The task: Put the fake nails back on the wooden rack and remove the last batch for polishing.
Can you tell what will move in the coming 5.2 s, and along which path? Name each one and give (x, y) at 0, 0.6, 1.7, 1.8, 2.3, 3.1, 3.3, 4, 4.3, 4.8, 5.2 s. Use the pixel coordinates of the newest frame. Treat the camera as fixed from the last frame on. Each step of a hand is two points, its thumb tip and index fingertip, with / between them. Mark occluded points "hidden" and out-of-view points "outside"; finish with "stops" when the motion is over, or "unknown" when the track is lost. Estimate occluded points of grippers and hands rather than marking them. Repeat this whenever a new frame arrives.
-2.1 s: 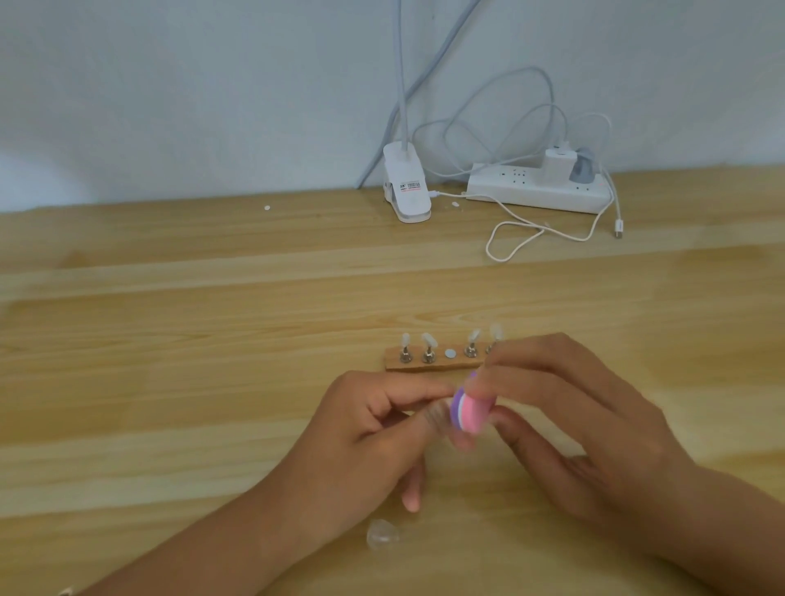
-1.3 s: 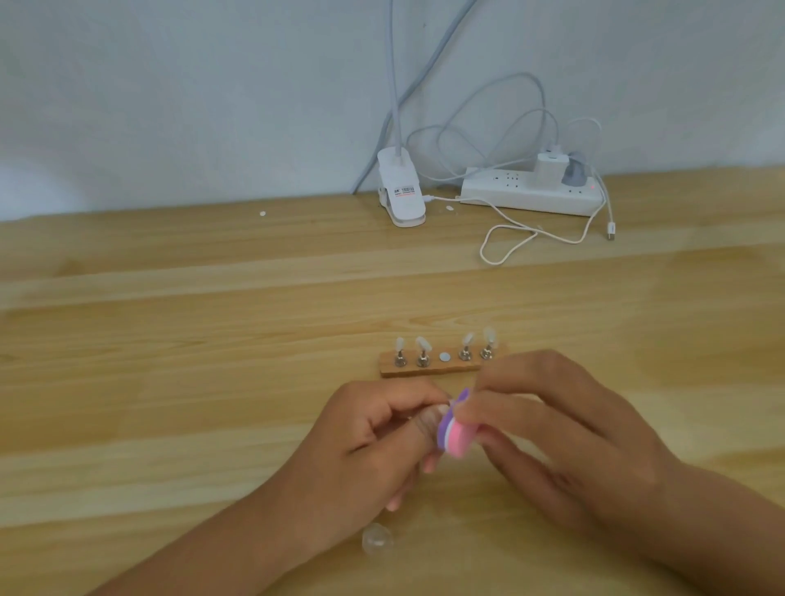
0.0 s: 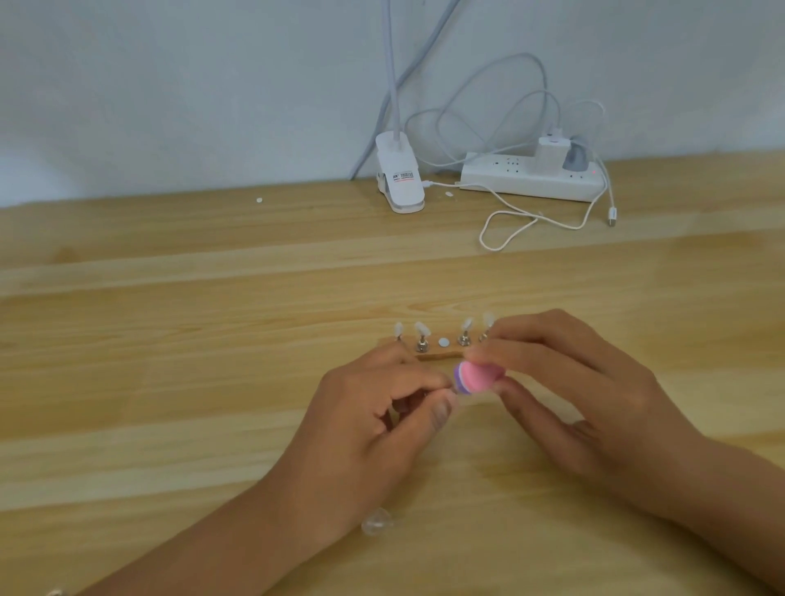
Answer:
pink and purple nail buffer: (477, 376) (479, 380) (471, 392) (453, 425) (472, 392) (494, 358) (456, 435) (483, 372) (487, 367) (466, 392) (483, 353)
translucent fake nail: hidden (454, 383) (450, 377) (452, 381) (454, 386) (457, 395) (452, 392) (451, 393) (456, 402) (445, 372) (446, 380)
left hand: (455, 394)/(460, 409) (459, 390)/(468, 415) (450, 388)/(472, 420) (449, 389)/(476, 420) (458, 389)/(474, 433) (449, 387)/(445, 442) (449, 391)/(450, 443) (444, 389)/(436, 442) (448, 395)/(440, 447) (442, 388)/(456, 395) (445, 396)/(455, 395)
right hand: (502, 370)/(476, 343) (500, 370)/(471, 344) (497, 383)/(470, 356) (480, 402)/(454, 375) (497, 378)/(470, 357) (516, 346)/(496, 324) (485, 403)/(459, 376) (509, 363)/(474, 344) (512, 360)/(481, 340) (501, 373)/(467, 344) (510, 352)/(481, 326)

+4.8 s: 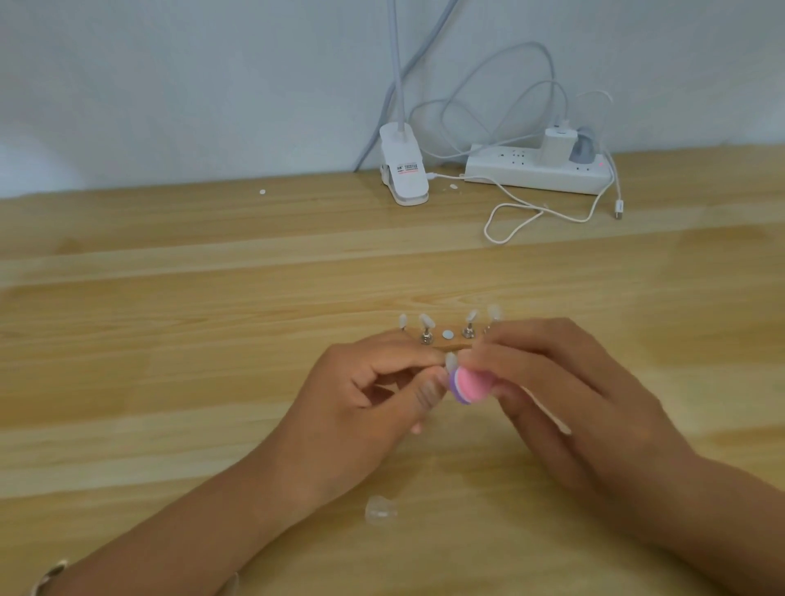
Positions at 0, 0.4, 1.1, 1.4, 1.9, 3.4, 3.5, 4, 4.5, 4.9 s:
pink and purple nail buffer: (471, 383) (488, 345) (476, 369) (463, 391) (452, 414) (469, 379) (465, 383) (485, 365) (467, 397) (484, 364)
translucent fake nail: (450, 364) (451, 372) (460, 387) (457, 382) (453, 372) hidden hidden (453, 380) (444, 375) (459, 379)
left hand: (447, 379)/(461, 387) (450, 387)/(460, 387) (461, 402)/(474, 400) (463, 397)/(474, 388) (448, 383)/(470, 405) (453, 368)/(457, 419) (448, 368)/(455, 419) (447, 377)/(441, 431) (449, 372)/(434, 428) (454, 378)/(451, 424)
right hand: (506, 365)/(473, 336) (516, 344)/(487, 318) (506, 354)/(480, 330) (498, 372)/(469, 352) (486, 386)/(446, 367) (497, 368)/(471, 346) (495, 369)/(465, 346) (505, 359)/(485, 328) (495, 377)/(464, 354) (503, 363)/(478, 332)

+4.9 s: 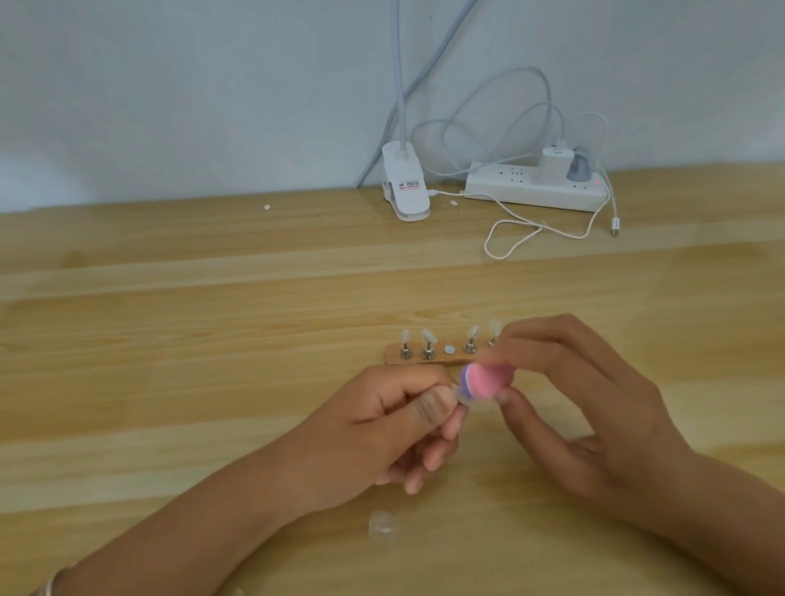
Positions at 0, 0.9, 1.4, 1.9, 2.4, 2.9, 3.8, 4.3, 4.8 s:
pink and purple nail buffer: (486, 380) (472, 390) (482, 379) (455, 418) (445, 449) (471, 404) (476, 403) (482, 398) (495, 373)
left hand: (456, 394)/(454, 439) (457, 410)/(465, 434) (461, 414)/(472, 424) (463, 419)/(480, 421) (455, 407)/(479, 410) (464, 410)/(488, 423) (461, 395)/(473, 435) (461, 401)/(468, 448) (457, 397)/(445, 452)
right hand: (504, 379)/(480, 348) (494, 388)/(469, 359) (501, 379)/(474, 349) (485, 401)/(453, 377) (478, 420)/(440, 394) (496, 393)/(464, 367) (500, 388)/(475, 366) (503, 387)/(480, 365) (514, 367)/(488, 341)

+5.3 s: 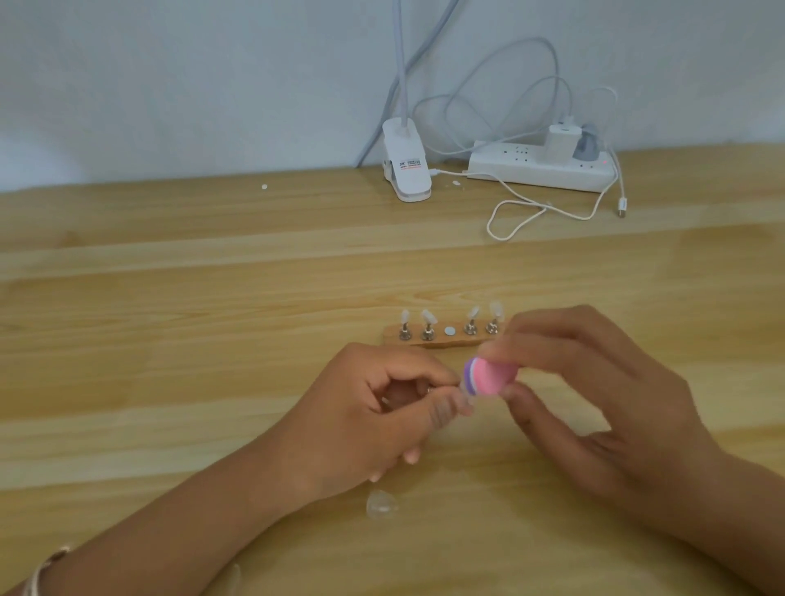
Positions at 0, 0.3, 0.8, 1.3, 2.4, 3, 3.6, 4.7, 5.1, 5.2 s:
pink and purple nail buffer: (488, 376) (457, 410) (456, 418) (530, 305) (520, 386) (532, 368) (530, 367) (540, 373) (525, 325) (536, 288)
translucent fake nail: (466, 392) (468, 394) (472, 399) (476, 403) hidden (473, 385) (472, 385) (463, 376) (458, 355) (469, 320)
small metal nail stand: hidden hidden hidden (447, 372) (444, 358) (459, 373) hidden hidden hidden (457, 344)
left hand: (460, 398)/(464, 415) (469, 398)/(467, 413) (469, 406)/(474, 407) (450, 377)/(460, 393) (439, 371)/(453, 374) (460, 382)/(474, 394) (465, 390)/(485, 404) (463, 380)/(478, 400) (454, 367)/(468, 364) (451, 367)/(464, 343)
right hand: (511, 372)/(487, 341) (493, 391)/(457, 363) (489, 392)/(452, 372) (537, 309)/(527, 290) (477, 388)/(477, 393) (471, 364)/(474, 385) (477, 365)/(476, 388) (468, 382)/(446, 356) (449, 381)/(448, 352) (461, 339)/(466, 318)

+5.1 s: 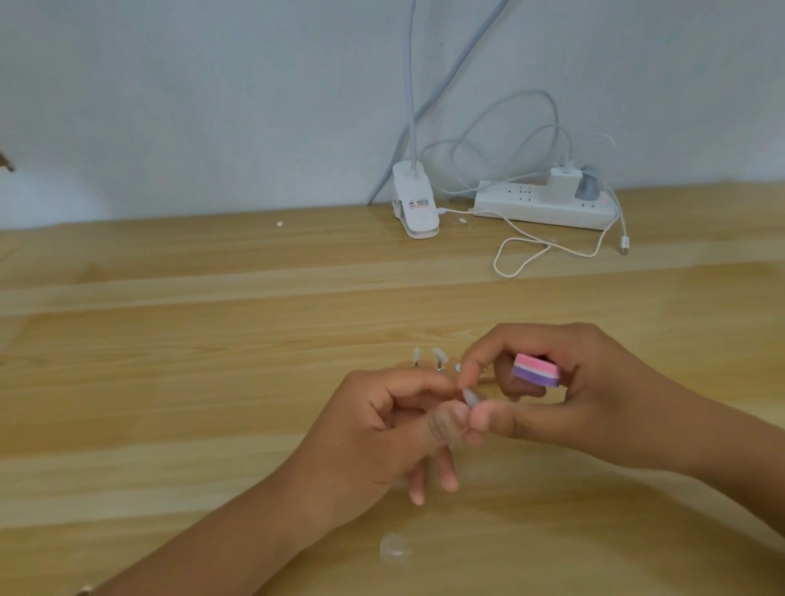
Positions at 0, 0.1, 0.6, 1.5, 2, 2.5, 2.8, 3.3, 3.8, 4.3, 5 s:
pink and purple nail buffer: (536, 370) (546, 335) (506, 322) (573, 387) (569, 402) (477, 432) (472, 432) (455, 460) (476, 426) (489, 419) (469, 448)
translucent fake nail: (471, 397) (481, 363) (457, 348) (465, 357) stops
small metal nail stand: hidden (469, 386) (458, 368) (463, 374) stops
fake nail on metal stand: hidden hidden hidden (495, 392) (481, 422) hidden hidden hidden hidden hidden (463, 412)
left hand: (467, 410)/(481, 406) (465, 410)/(476, 385) (420, 391)/(416, 353) (473, 417)/(463, 367) (487, 435)/(495, 437) (473, 447)/(484, 426) (477, 440)/(485, 416) (477, 440)/(490, 423) (474, 432)/(488, 413) (477, 437)/(494, 418) (479, 441)/(494, 416)
right hand: (464, 424)/(462, 395) (474, 383)/(478, 361) (459, 369)/(458, 348) (487, 411)/(497, 389) (514, 454)/(504, 372) (501, 417)/(467, 388) (497, 413)/(466, 391) (489, 435)/(455, 412) (502, 413)/(473, 386) (510, 404)/(485, 375) (501, 421)/(469, 398)

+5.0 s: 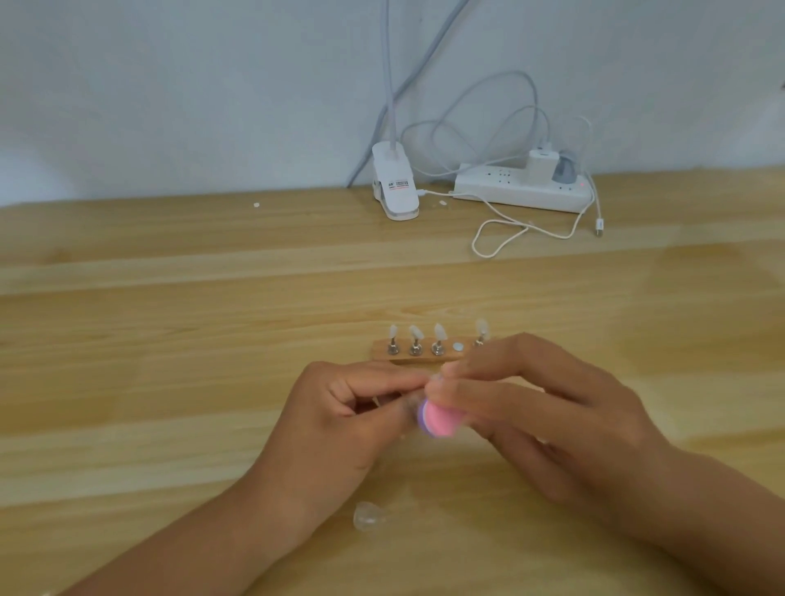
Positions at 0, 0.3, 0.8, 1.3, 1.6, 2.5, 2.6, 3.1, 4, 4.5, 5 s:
pink and purple nail buffer: (440, 415) (443, 417) (440, 420) (449, 394) (446, 388) (457, 390) (458, 394) (483, 352) (442, 417) (439, 425) (441, 416)
left hand: (449, 407)/(465, 384) (443, 402)/(459, 383) (441, 404)/(460, 384) (459, 410)/(467, 395) (449, 404)/(463, 396) (439, 391)/(457, 380) (437, 390)/(455, 378) (439, 388)/(448, 385) (437, 395)/(461, 421) (429, 385)/(437, 429) (431, 381)/(433, 431)
right hand: (472, 389)/(440, 366) (474, 387)/(435, 372) (468, 395)/(432, 375) (481, 375)/(446, 352) (473, 377)/(441, 354) (480, 376)/(454, 353) (481, 378)/(453, 354) (501, 348)/(486, 320) (473, 388)/(444, 374) (469, 394)/(441, 372) (465, 390)/(442, 372)

